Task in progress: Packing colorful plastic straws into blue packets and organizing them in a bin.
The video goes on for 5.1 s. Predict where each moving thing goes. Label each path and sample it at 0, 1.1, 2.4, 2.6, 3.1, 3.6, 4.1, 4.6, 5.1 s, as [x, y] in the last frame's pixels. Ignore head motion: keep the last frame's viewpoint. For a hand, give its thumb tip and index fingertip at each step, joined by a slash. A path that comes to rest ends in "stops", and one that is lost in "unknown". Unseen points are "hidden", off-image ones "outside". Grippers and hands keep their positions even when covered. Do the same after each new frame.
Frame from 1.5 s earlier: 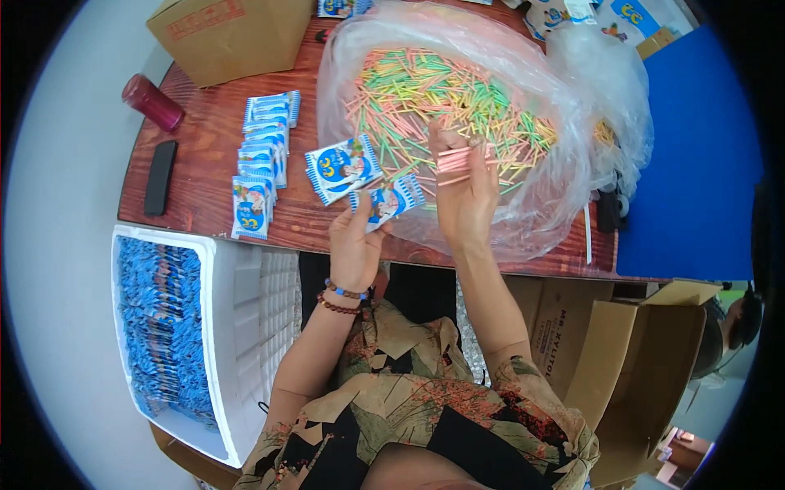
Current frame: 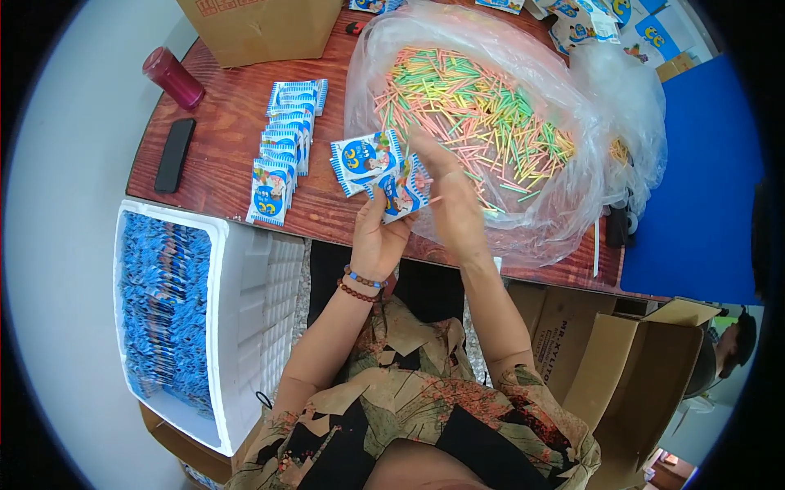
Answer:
blue and white packet: [400, 191] [303, 189] hidden hidden hidden hidden hidden hidden hidden
stack of filled blue packets: [278, 162] [278, 162] [277, 164] [265, 189] [273, 179] [273, 169] [251, 178] [169, 320] [165, 307]
left hand: [374, 187]/[393, 176] [295, 211]/[280, 193] [306, 185]/[234, 173] [304, 198]/[231, 192] [306, 192]/[237, 174] [302, 184]/[245, 166] [280, 185]/[221, 175] [188, 319]/[157, 317] [185, 301]/[159, 308]
right hand: [446, 176]/[418, 145] [329, 173]/[331, 178] [282, 123]/[291, 119] [268, 156]/[271, 146] [270, 153]/[272, 151] [278, 192]/[274, 150] [256, 199]/[246, 159] [175, 326]/[163, 303] [167, 308]/[157, 297]

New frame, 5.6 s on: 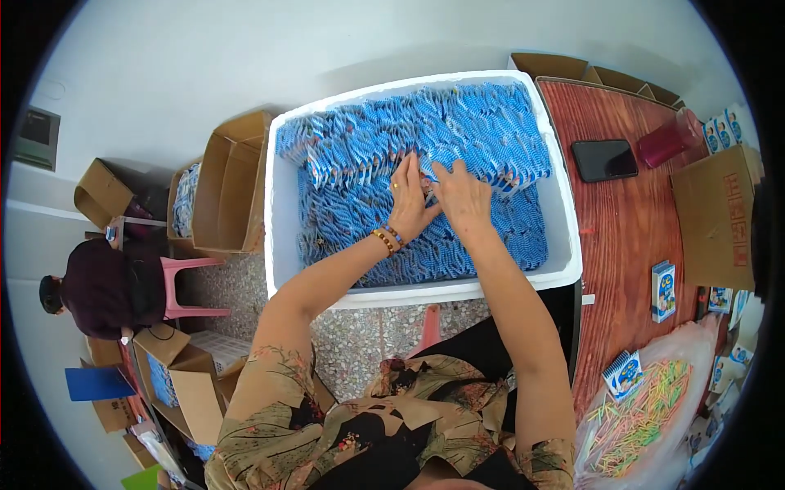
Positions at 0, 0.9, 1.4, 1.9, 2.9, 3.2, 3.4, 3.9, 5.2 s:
left hand: [440, 199]/[415, 154] [414, 192]/[408, 170] [415, 194]/[398, 175] [412, 185]/[396, 172] [400, 167]/[388, 162] [402, 177]/[386, 164] [401, 180]/[384, 167] [405, 160]/[389, 157] [624, 347]/[630, 332]
right hand: [445, 183]/[443, 172] [541, 315]/[546, 298] [547, 362]/[554, 348] [537, 373]/[542, 361] [529, 374]/[534, 364] [525, 375]/[530, 365] [525, 379]/[530, 369] [521, 381]/[525, 372] [635, 377]/[641, 378]

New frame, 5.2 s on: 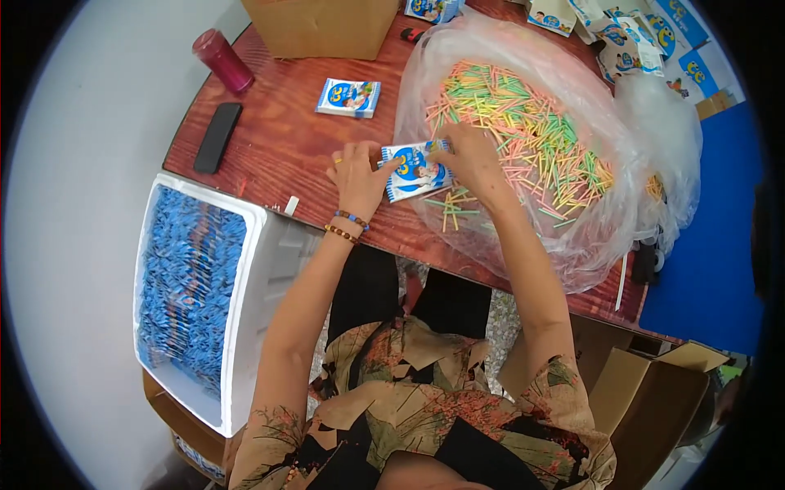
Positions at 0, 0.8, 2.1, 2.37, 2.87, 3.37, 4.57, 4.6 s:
blue and white packet: [416, 168] [414, 174] [416, 213] [410, 218] [406, 218] [409, 218] [415, 212] [420, 211]
bunch of pink and yellow straws: hidden hidden hidden hidden hidden [498, 125] [490, 151] [493, 151]
left hand: [390, 161]/[373, 150] [398, 162]/[403, 157] [385, 200]/[401, 197] [377, 209]/[392, 207] [375, 208]/[390, 207] [378, 208]/[392, 207] [383, 204]/[398, 201] [388, 202]/[403, 199]
right hand: [434, 150]/[445, 140] [436, 168]/[433, 165] [475, 192]/[470, 183] [467, 137]/[485, 131] [461, 142]/[474, 133] [490, 126]/[487, 120] [482, 152]/[481, 148] [485, 151]/[482, 148]

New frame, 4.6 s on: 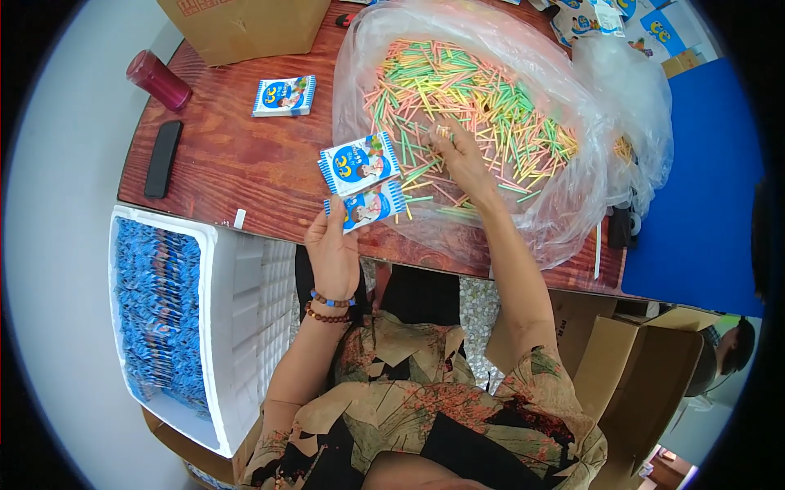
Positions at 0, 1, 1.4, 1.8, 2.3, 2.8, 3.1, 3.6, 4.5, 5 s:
blue and white packet: [367, 207] [401, 175] [411, 182] [402, 184] [392, 171] [345, 171] [280, 130] [262, 120] [272, 126] [281, 115]
bunch of pink and yellow straws: [444, 131] [509, 147] [478, 166] [452, 175] hidden hidden hidden hidden hidden hidden
left hand: [333, 202]/[349, 196] [366, 167]/[381, 163] [376, 175]/[390, 170] [372, 174]/[385, 164] [363, 170]/[378, 154] [331, 174]/[336, 159] [274, 129]/[278, 122] [250, 135]/[255, 121] [257, 155]/[249, 142] [340, 167]/[324, 151]
right hand: [434, 133]/[432, 130] [507, 135]/[500, 129] [492, 160]/[488, 150] [453, 169]/[446, 154] [477, 161]/[462, 136] [348, 166]/[352, 167] [386, 136]/[389, 140] [406, 152]/[406, 154] [277, 114]/[294, 119] [373, 127]/[381, 120]

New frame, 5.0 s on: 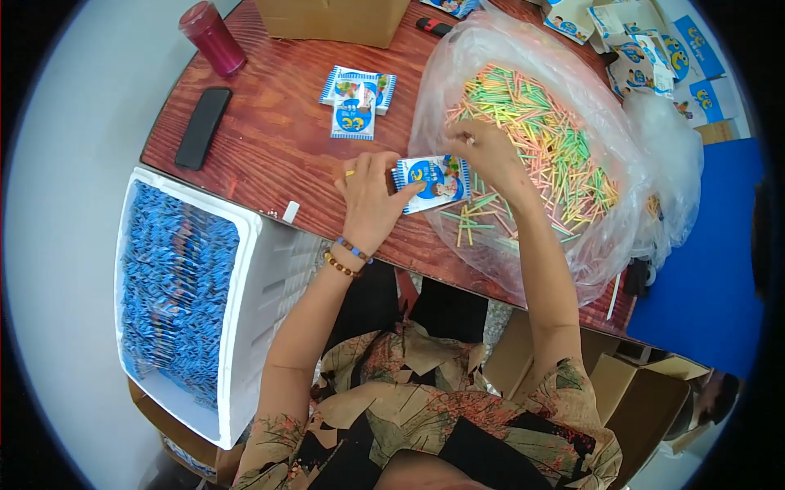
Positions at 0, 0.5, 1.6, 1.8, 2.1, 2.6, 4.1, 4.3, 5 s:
blue and white packet: [433, 181] [434, 169] [437, 219] [428, 217] [441, 217] [422, 217] [415, 220] [423, 222] [439, 219]
bunch of green and pink straws: hidden hidden hidden hidden hidden hidden [554, 108] [530, 160] [539, 172]
left hand: [409, 178]/[395, 159] [411, 156]/[402, 148] [410, 201]/[418, 197] [396, 198]/[409, 197] [406, 198]/[422, 199] [387, 203]/[406, 205] [382, 208]/[398, 205] [392, 209]/[405, 204] [408, 205]/[422, 202]
right hand: [448, 146]/[454, 139] [467, 148]/[462, 143] [457, 214]/[454, 212] [485, 215]/[482, 208] [459, 245]/[456, 225] [526, 147]/[526, 140] [548, 108]/[544, 98] [526, 154]/[521, 143] [547, 162]/[544, 159]

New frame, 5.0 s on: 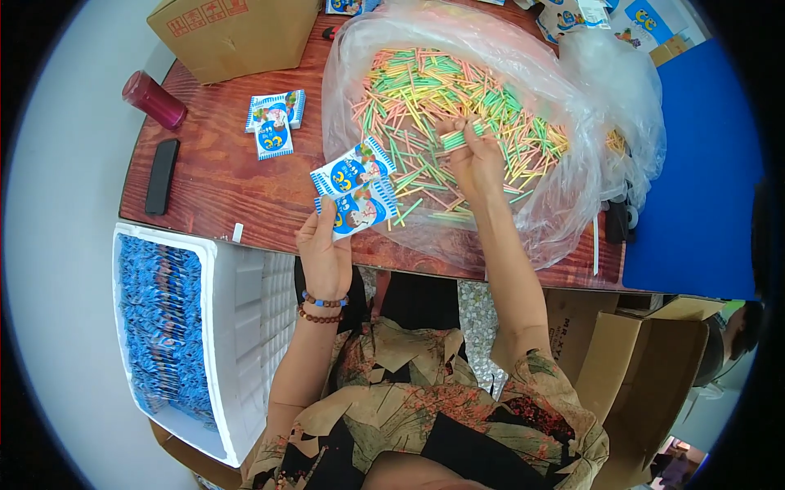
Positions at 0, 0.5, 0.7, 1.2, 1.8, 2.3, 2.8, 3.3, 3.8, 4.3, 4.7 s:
blue and white packet: [359, 208] [383, 192] [377, 193] [381, 192] [350, 179] [288, 181] [275, 137] stops
bunch of green and pink straws: [462, 137] [452, 159] [436, 176] [411, 176] hidden hidden hidden hidden hidden hidden hidden
blue and white packet: [353, 168] [353, 168] [353, 168] [353, 168] [353, 168] [353, 168] [353, 168] [353, 168] [348, 163] [333, 163] [336, 205]
left hand: [325, 202]/[340, 196] [347, 188]/[362, 180] [346, 189]/[361, 179] [347, 183]/[360, 172] [329, 180]/[345, 162] [258, 203]/[259, 188] [287, 177]/[269, 161] [346, 180]/[325, 166] [327, 163]/[319, 164] [319, 164]/[314, 163] [324, 198]/[323, 194]
right hand: [467, 125]/[463, 123] [461, 153]/[462, 142] [450, 168]/[447, 156] [425, 169]/[404, 149] [389, 175]/[383, 159] [321, 174]/[313, 168] [278, 114]/[291, 115] [428, 156]/[440, 157] [381, 145]/[382, 133] [357, 153]/[356, 146] [359, 199]/[357, 189]

